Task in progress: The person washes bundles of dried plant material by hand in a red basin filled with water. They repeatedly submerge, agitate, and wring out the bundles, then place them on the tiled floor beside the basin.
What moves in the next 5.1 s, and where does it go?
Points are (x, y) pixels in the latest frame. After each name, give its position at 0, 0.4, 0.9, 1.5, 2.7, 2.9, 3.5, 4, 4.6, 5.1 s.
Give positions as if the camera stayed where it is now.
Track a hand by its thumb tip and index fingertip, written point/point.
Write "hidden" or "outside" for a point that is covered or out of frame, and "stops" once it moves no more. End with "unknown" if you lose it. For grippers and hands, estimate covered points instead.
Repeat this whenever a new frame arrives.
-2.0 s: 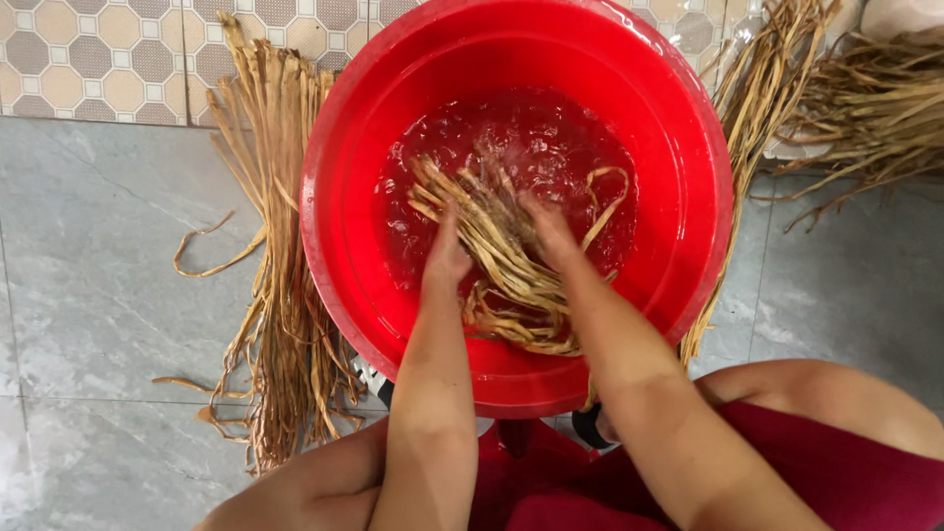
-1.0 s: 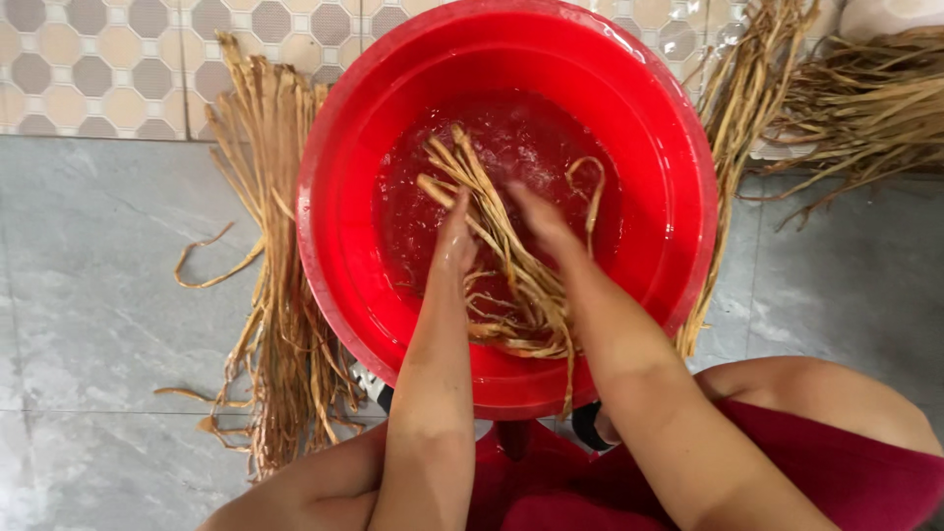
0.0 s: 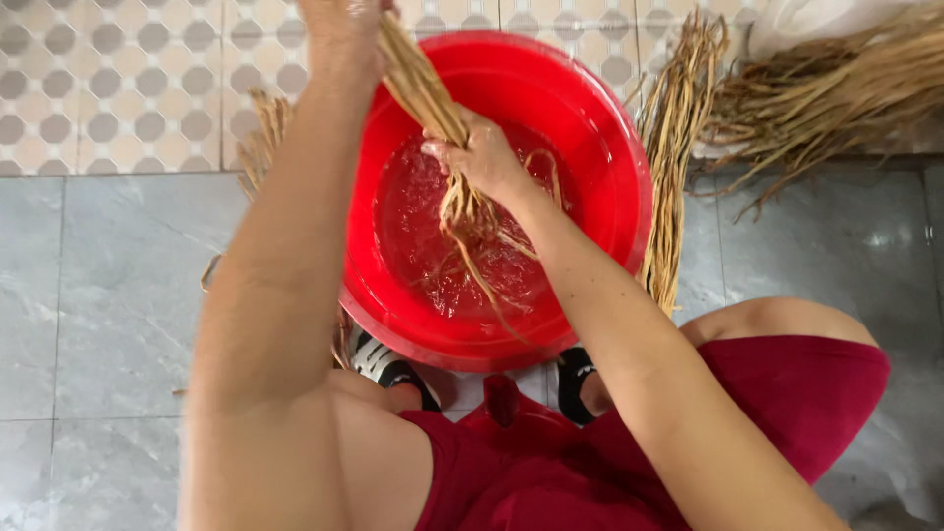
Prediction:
bundle of dried plant stalks: (440, 121) (344, 102) (380, 171) (328, 157) (374, 121) (371, 177) (382, 241) (366, 232) (377, 237) (375, 238)
right hand: (429, 143)/(435, 98) (494, 180)/(490, 166) (498, 205)/(520, 176) (503, 197)/(501, 207) (510, 193)/(515, 174) (529, 193)/(543, 167) (543, 206)/(543, 202) (443, 203)/(446, 213) (426, 265)/(427, 241) (454, 217)/(462, 224)

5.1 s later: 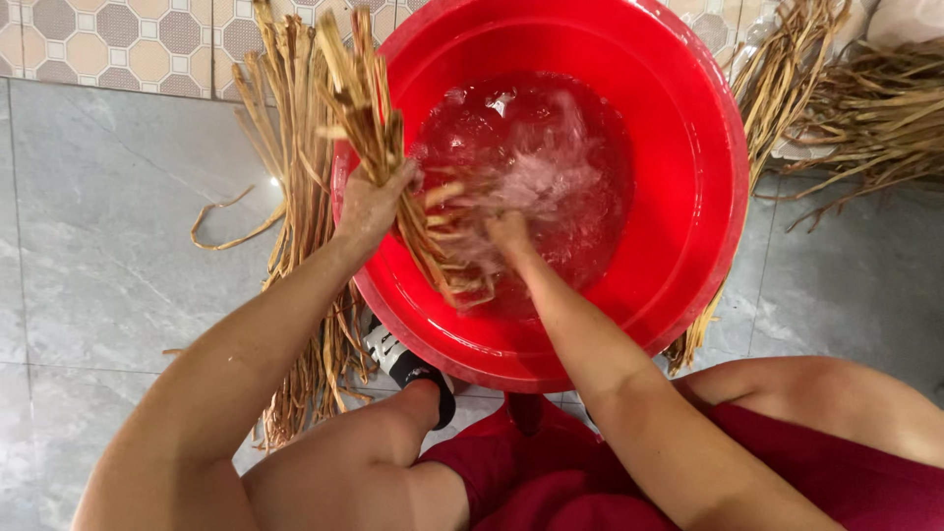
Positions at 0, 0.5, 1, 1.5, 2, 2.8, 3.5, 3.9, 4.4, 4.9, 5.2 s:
bundle of dried plant stalks: (401, 207) (422, 211) (410, 219) (419, 251) (419, 186) (436, 252) (503, 57) (605, 101) (630, 125) (613, 112) (617, 116)
left hand: (410, 165)/(412, 172) (413, 177)/(410, 188) (424, 191)/(412, 205) (437, 216)/(416, 231) (417, 150)/(420, 158) (448, 227)/(433, 247) (589, 29)/(568, 23) (699, 60)/(666, 39) (708, 155)/(711, 34) (688, 122)/(697, 21) (703, 126)/(710, 24)
right hand: (493, 183)/(500, 190) (611, 139)/(602, 135) (521, 214)/(524, 218) (452, 229)/(470, 223) (574, 136)/(577, 141) (488, 223)/(486, 193) outside outside (752, 28)/outside outside outside

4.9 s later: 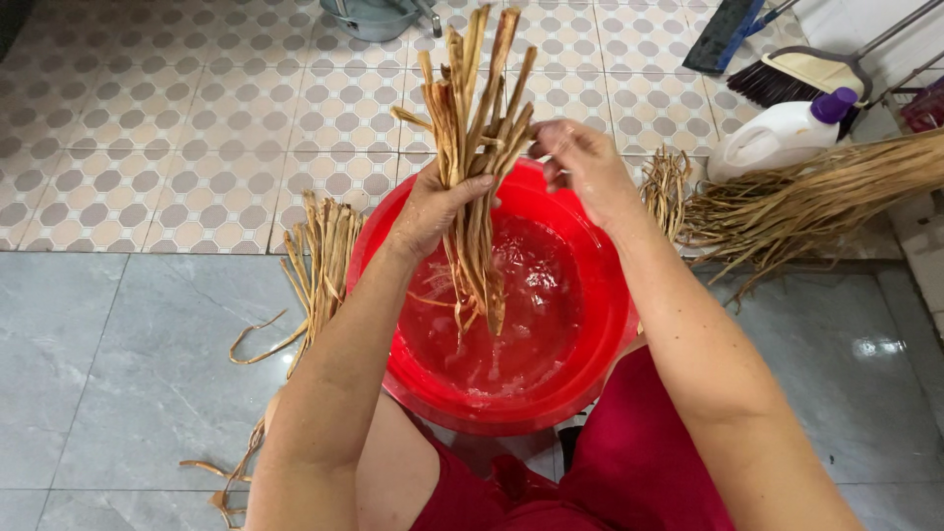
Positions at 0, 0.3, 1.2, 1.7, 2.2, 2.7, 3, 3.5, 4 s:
bundle of dried plant stalks: (469, 184) (472, 187) (465, 196) (472, 197) (486, 201) stops
left hand: (491, 181)/(491, 156) (495, 180)/(494, 156) (473, 176)/(476, 153) (482, 188)/(484, 168) (513, 204)/(501, 182) (503, 199)/(495, 179) (508, 207)/(496, 185) (496, 192)/(490, 169) (505, 214)/(511, 190)
right hand: (548, 135)/(538, 136) (530, 145)/(523, 136) (531, 145)/(529, 137) (550, 125)/(541, 125) (523, 133)/(518, 138) (502, 164)/(505, 135) (525, 137)/(532, 103) (556, 114)/(538, 126) (508, 152)/(506, 175)

